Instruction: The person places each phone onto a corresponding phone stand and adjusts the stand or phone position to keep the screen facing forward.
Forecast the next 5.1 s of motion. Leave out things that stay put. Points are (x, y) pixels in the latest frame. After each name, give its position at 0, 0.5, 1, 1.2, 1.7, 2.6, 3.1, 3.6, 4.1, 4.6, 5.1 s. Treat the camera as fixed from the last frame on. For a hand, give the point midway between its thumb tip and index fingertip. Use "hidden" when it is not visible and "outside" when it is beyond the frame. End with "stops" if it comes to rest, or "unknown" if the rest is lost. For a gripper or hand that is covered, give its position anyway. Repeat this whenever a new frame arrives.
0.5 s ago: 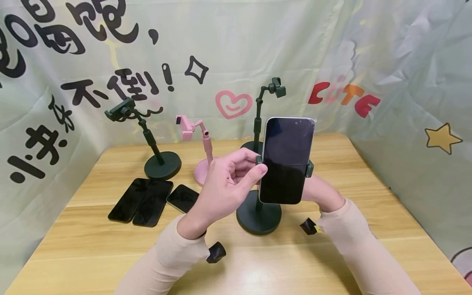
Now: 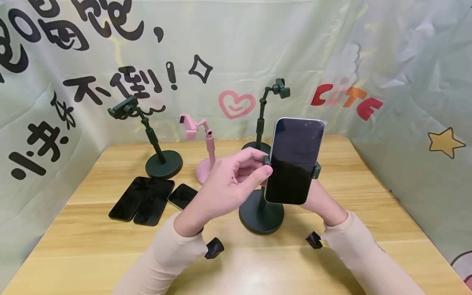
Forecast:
black-screen phone with silver edge: hidden hidden (330, 132) (335, 126) (341, 111) (336, 99) stops
dark green phone stand with round base: (263, 201) (280, 178) (289, 166) (293, 161) (301, 148) (300, 136) stops
left hand: (274, 169) (269, 161) (262, 158) (260, 159) (256, 159) (256, 165) (256, 166) (256, 166) (256, 163) (252, 168) (246, 177)

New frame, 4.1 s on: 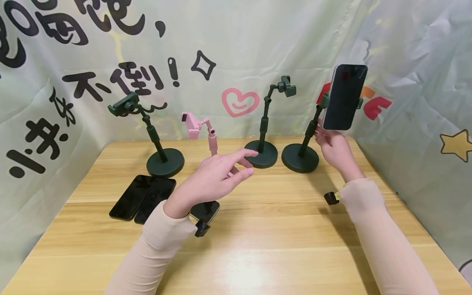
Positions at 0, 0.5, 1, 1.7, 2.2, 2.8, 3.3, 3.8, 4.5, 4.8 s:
dark green phone stand with wide clamp: (264, 128) (264, 128) (264, 128) (264, 128) (261, 128) (260, 131) (262, 136) (262, 141) (263, 149) (262, 152)
left hand: (260, 164) (256, 169) (250, 178) (246, 182) (247, 183) stops
right hand: (321, 126) (310, 139) (288, 129) (271, 118) (270, 120) (269, 124) (269, 129) (270, 134) (269, 146) (268, 150)

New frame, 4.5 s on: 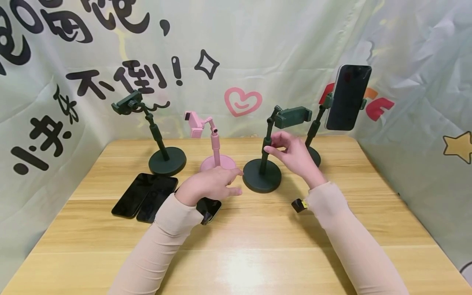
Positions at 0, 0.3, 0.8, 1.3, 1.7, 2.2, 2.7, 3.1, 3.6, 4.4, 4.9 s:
dark green phone stand with wide clamp: (266, 148) (265, 152) (263, 157) (260, 163) stops
left hand: (247, 185) (247, 185) (246, 185) (246, 185) (246, 186) (250, 189) (244, 187) (223, 182) (196, 182) (178, 208) (180, 212)
right hand: (272, 146) (271, 149) (268, 157) (264, 161) (265, 163) (265, 164) (270, 176) (259, 186) (244, 190) (211, 193) (199, 200)

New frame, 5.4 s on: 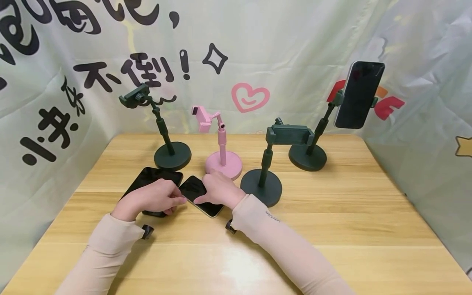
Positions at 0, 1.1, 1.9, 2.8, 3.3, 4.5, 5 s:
black-screen phone with pale green edge: (201, 197) (205, 200) (210, 204) (216, 201) (215, 192) (250, 174) hidden
left hand: (186, 207) (185, 209) (188, 210) (189, 210) (188, 210) (196, 197) (198, 177)
right hand: (204, 197) (205, 197) (206, 193) (206, 197) (204, 191) (199, 173) (204, 164)

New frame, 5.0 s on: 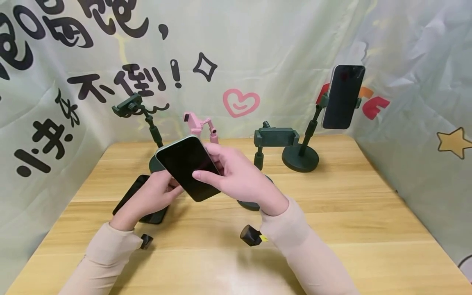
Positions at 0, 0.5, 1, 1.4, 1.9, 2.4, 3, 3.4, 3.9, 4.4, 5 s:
black-screen phone with pale green edge: (191, 168) (218, 148) (250, 129) (270, 117) (293, 102) (305, 96) (309, 96) (308, 98) (299, 91) stops
left hand: (191, 181) (196, 173) (201, 172) (214, 168) (241, 160) (254, 149) (265, 138) stops
right hand: (194, 168) (220, 146) (251, 124) (272, 111) (297, 95) (307, 95) (311, 93) (309, 94) (300, 85) (288, 86) (289, 83)

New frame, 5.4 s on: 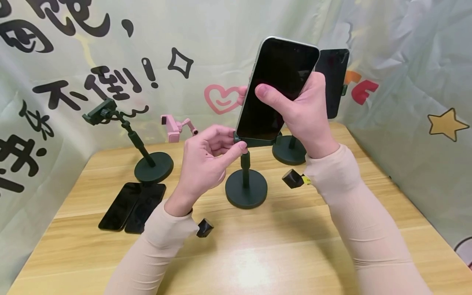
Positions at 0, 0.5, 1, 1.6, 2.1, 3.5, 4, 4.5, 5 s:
dark green phone stand with wide clamp: (246, 162) (245, 162) (245, 162) (244, 163) (243, 165) (242, 168) (240, 175) stops
black-screen phone with pale green edge: (276, 88) (273, 92) (269, 99) (266, 106) (264, 106) (264, 123) (263, 135) stops
right hand: (261, 78) (258, 85) (253, 94) (251, 103) (271, 69) (269, 93) (268, 107) stops

